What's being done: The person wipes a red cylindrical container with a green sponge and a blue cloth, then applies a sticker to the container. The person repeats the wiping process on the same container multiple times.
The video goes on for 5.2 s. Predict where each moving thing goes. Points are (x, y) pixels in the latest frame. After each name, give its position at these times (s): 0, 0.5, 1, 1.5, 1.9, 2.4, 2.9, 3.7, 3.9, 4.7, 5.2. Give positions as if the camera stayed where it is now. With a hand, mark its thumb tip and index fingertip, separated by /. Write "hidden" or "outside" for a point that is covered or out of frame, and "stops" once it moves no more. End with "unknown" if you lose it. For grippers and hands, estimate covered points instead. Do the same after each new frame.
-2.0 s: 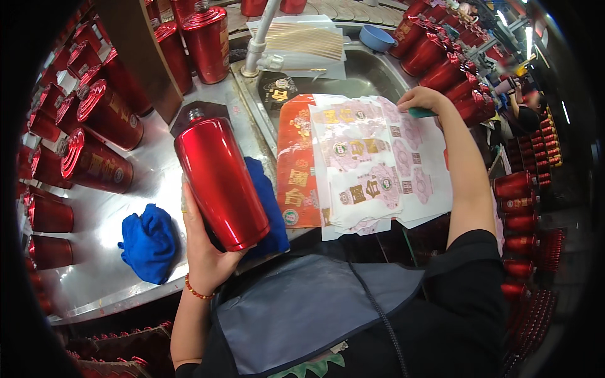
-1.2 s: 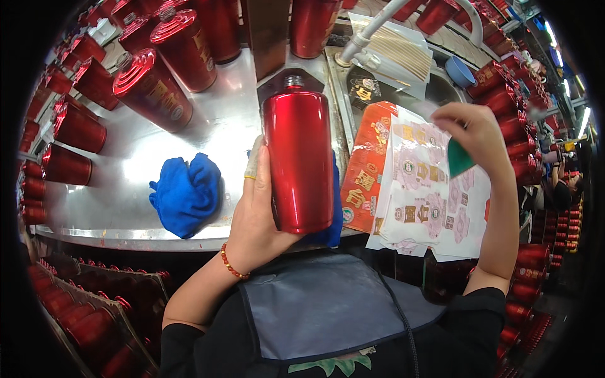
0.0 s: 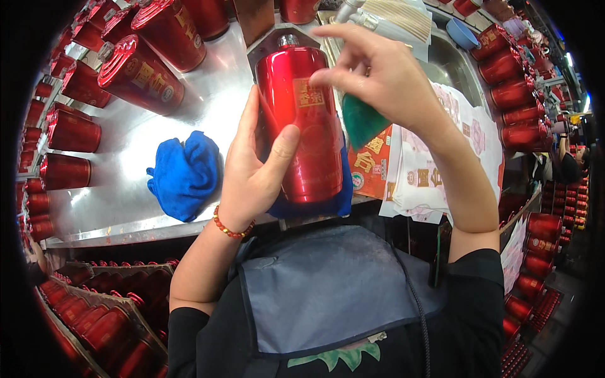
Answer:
green squeegee pad: (363, 121) (373, 201) (370, 199) (373, 191) (370, 195) (370, 197) (369, 202) (371, 201) (374, 203) (370, 196) (371, 196)
left hand: (297, 130)/(263, 83) (303, 144)/(264, 84) (299, 142)/(263, 82) (282, 126)/(265, 84) (282, 128)/(265, 86) (292, 144)/(263, 91) (294, 108)/(269, 70) (291, 96)/(275, 65) (287, 138)/(265, 98) (276, 133)/(273, 100) (272, 124)/(264, 88)
right hand: (323, 80)/(316, 45) (330, 167)/(327, 109) (327, 166)/(323, 108) (330, 159)/(323, 110) (327, 161)/(320, 111) (328, 165)/(323, 114) (326, 170)/(322, 112) (326, 166)/(325, 111) (331, 169)/(328, 116) (329, 157)/(325, 115) (331, 156)/(324, 115)

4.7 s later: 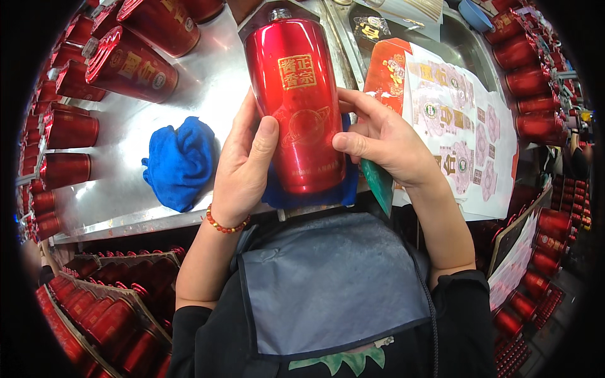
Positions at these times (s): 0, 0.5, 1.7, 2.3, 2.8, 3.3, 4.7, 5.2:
green squeegee pad: (377, 184) (378, 184) (358, 73) (355, 68) (387, 82) (336, 199) (296, 187) (312, 109)
clear decal with gold characters: (302, 99) (301, 100) (302, 107) (303, 106) (300, 101) (311, 93) (318, 90) (324, 76)
left hand: (270, 116)/(269, 80) (265, 105)/(258, 67) (322, 148)/(241, 68) (324, 149)/(242, 65) (312, 212)/(242, 76) (320, 175)/(254, 75) (316, 176)/(255, 90) (324, 171)/(249, 86)
right hand: (330, 141)/(327, 94) (332, 140)/(327, 95) (359, 84)/(343, 51) (358, 69)/(356, 47) (378, 99)/(376, 73) (361, 194)/(340, 187) (329, 129)/(303, 119) (328, 119)/(306, 108)

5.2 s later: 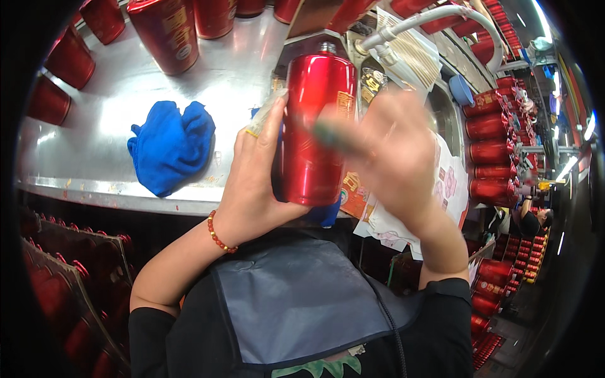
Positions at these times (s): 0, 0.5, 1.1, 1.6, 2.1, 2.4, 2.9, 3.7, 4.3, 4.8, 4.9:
red metallic bottle: (315, 125) (314, 124) (308, 126) (298, 128) (300, 128) (309, 127) (317, 126) stops
green squeegee pad: (333, 135) (329, 208) (404, 112) (430, 118) (403, 101) (427, 103) (476, 209) (436, 228) (371, 251) (366, 238) (366, 238)
clear decal with gold characters: (342, 112) (315, 120) (309, 124) hidden hidden hidden hidden hidden hidden hidden hidden
thin gold sticker strip: hidden hidden hidden (397, 80) (393, 79) (411, 80) (422, 183) (360, 204) (323, 216) (308, 198) (308, 198)
left hand: (310, 191)/(281, 96) (297, 194)/(278, 101) (303, 199)/(280, 97) (295, 206)/(268, 113) (300, 200)/(283, 121) (305, 216)/(289, 115) (423, 167)/(446, 87) (283, 204)/(313, 186) (279, 205)/(303, 207) (258, 188)/(255, 164) (279, 202)/(261, 136)
right hand: (341, 147)/(332, 133) (343, 204)/(335, 184) (394, 122)/(398, 113) (430, 91)/(420, 102) (396, 88)/(405, 91) (419, 84)/(420, 88) (451, 157)/(442, 149) (425, 191)/(420, 179) (332, 216)/(326, 213) (335, 198)/(341, 198) (336, 198)/(342, 199)

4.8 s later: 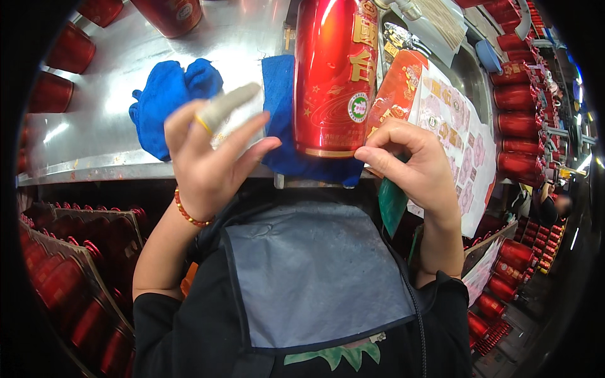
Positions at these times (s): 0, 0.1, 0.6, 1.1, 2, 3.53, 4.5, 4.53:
thin gold sticker strip: (327, 153) (326, 153) (328, 154) (334, 155) (339, 154) (348, 154) (327, 154) (326, 154)
left hand: (271, 146)/(266, 118) (295, 160)/(272, 87) (321, 154)/(294, 68) (317, 153)/(292, 81) (319, 154)/(292, 81) (327, 144)/(311, 64) (316, 160)/(289, 63) (314, 161)/(287, 64)
right hand: (358, 155)/(365, 156) (359, 155)/(366, 157) (355, 155)/(365, 157) (354, 154)/(364, 158) (358, 153)/(366, 157) (367, 157)/(376, 163) (357, 156)/(364, 163) (357, 157)/(364, 163)

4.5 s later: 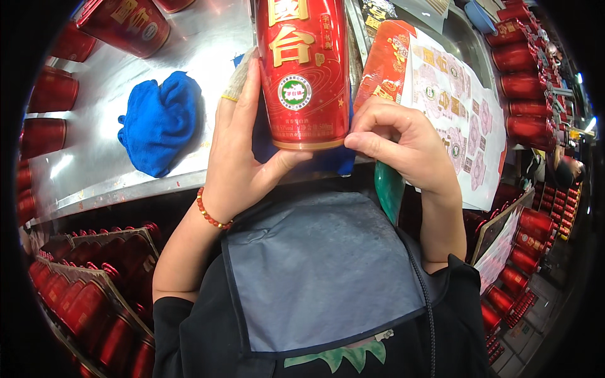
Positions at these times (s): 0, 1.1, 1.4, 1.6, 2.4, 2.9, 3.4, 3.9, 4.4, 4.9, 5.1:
clear decal with gold characters: hidden hidden hidden hidden hidden hidden hidden hidden (331, 56) (300, 52) (298, 52)
thin gold sticker strip: (311, 146) (326, 144) (321, 147) (318, 148) (309, 150) (309, 151) (322, 150) (324, 146) (304, 148) stops
left hand: (306, 153)/(256, 59) (307, 147)/(257, 68) (285, 180)/(300, 166) (309, 175)/(330, 170) (305, 156)/(254, 70) (317, 165)/(257, 71) (283, 179)/(299, 169) (324, 141)/(339, 93) (315, 143)/(267, 61) (293, 144)/(261, 74) (289, 160)/(257, 91)

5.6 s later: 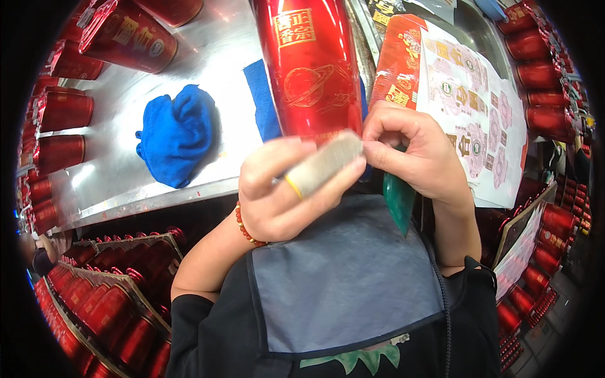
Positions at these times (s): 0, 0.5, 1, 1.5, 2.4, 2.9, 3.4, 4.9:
red metallic bottle: (310, 66) (311, 79) (307, 76) (305, 73) (303, 70) (305, 65) (309, 62) (301, 64)
green squeegee pad: (399, 200) (403, 194) (397, 194) (395, 194) (429, 153) (388, 53) (390, 54) (363, 66)
thin gold sticker strip: (322, 154) (323, 155) (330, 154) (324, 157) (341, 150) (334, 149) (338, 145) (332, 144)
left hand: (332, 177)/(351, 168) (327, 166)/(260, 71) (316, 151)/(254, 70) (311, 159)/(258, 81) (314, 189)/(331, 179) (290, 185)/(311, 172) (291, 182)/(314, 169) (289, 183)/(317, 168)
right hand: (353, 151)/(369, 149) (358, 146)/(355, 95) (350, 152)/(343, 92) (348, 156)/(344, 94) (386, 100)/(369, 60) (305, 24)/(307, 34) (305, 27)/(304, 33) (257, 40)/(301, 15)

